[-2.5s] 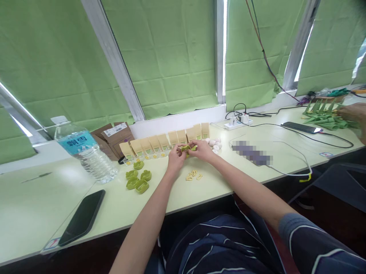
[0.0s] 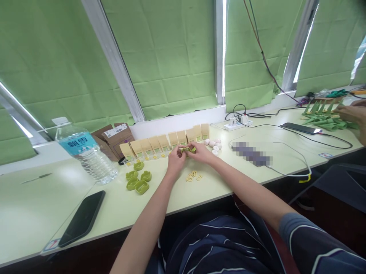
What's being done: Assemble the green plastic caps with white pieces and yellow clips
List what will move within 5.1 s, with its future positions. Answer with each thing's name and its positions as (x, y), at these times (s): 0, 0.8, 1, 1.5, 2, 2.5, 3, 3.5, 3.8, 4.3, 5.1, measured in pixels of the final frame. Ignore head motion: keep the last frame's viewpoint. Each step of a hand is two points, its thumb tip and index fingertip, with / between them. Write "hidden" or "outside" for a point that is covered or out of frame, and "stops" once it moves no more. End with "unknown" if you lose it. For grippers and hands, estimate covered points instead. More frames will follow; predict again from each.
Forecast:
right hand: (187, 153)/(187, 150) (188, 152)/(188, 150) (188, 154)/(188, 151) (188, 152)/(189, 151) (189, 151)/(188, 147) (189, 150)/(189, 144) (191, 148)/(189, 147) (204, 142)/(204, 143) (207, 142)/(208, 142) (215, 143)/(218, 138) (217, 142)/(217, 140)

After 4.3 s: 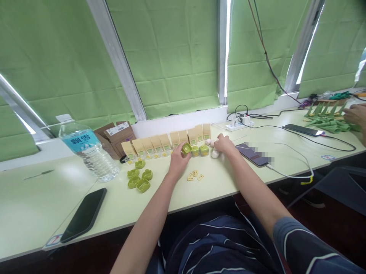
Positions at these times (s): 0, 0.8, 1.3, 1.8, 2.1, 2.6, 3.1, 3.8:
white rounded plastic piece: hidden (219, 144) (212, 136) (194, 140) (191, 144) stops
right hand: (216, 143)/(219, 138) (218, 142)/(218, 140) (211, 134)/(208, 131) (196, 139)/(192, 136) (191, 143)/(189, 139) (191, 144)/(189, 141) (190, 145)/(191, 141) (189, 147)/(189, 143)

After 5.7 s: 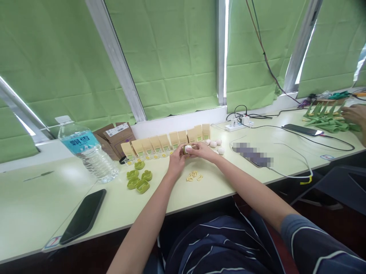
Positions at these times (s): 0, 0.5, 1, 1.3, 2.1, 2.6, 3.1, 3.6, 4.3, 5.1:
right hand: (186, 149)/(184, 148) (186, 149)/(184, 145) (185, 152)/(190, 148) (186, 151)/(190, 148) (188, 154)/(190, 149) (190, 156)/(191, 151) (190, 152)/(192, 148) (189, 149)/(189, 144) (189, 148)/(189, 146) (188, 145)/(188, 144)

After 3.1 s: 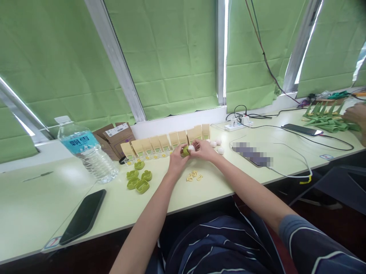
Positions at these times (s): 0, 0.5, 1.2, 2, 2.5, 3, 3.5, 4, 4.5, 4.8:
right hand: (190, 152)/(192, 148) (189, 149)/(189, 145) (189, 148)/(189, 146) (188, 145)/(188, 144) (186, 148)/(185, 148) (188, 146)/(185, 145) (188, 146)/(186, 145) (189, 145)/(185, 144) stops

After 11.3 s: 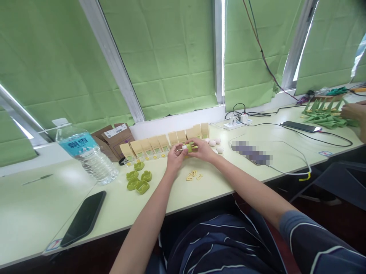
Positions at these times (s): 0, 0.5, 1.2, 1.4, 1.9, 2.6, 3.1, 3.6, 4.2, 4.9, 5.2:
green plastic cap: (189, 148) (190, 148) (186, 147) (185, 150) (181, 154) (183, 154) (184, 156) (182, 155) (180, 154) (182, 147) (183, 147)
white rounded plastic piece: (185, 148) (184, 148) (180, 146) (179, 144) (181, 145) (184, 146) (187, 146) (190, 145) (186, 158) (191, 145) (188, 142)
left hand: (188, 149)/(184, 145) (188, 152)/(186, 144) (180, 145)/(176, 145) (180, 146)/(175, 146) (179, 145)/(179, 144) (183, 146)/(182, 144) (185, 147)/(185, 146) (182, 146)/(183, 145) (177, 144)/(183, 148) (181, 146)/(178, 145) (182, 147)/(179, 143)
right hand: (187, 153)/(185, 145) (189, 153)/(184, 147) (186, 150)/(186, 144) (185, 153)/(183, 146) (182, 158)/(180, 150) (186, 147)/(184, 146) (186, 149)/(184, 145) (188, 146)/(188, 145) (183, 158)/(186, 159) (189, 144)/(190, 144) (188, 145)/(188, 138)

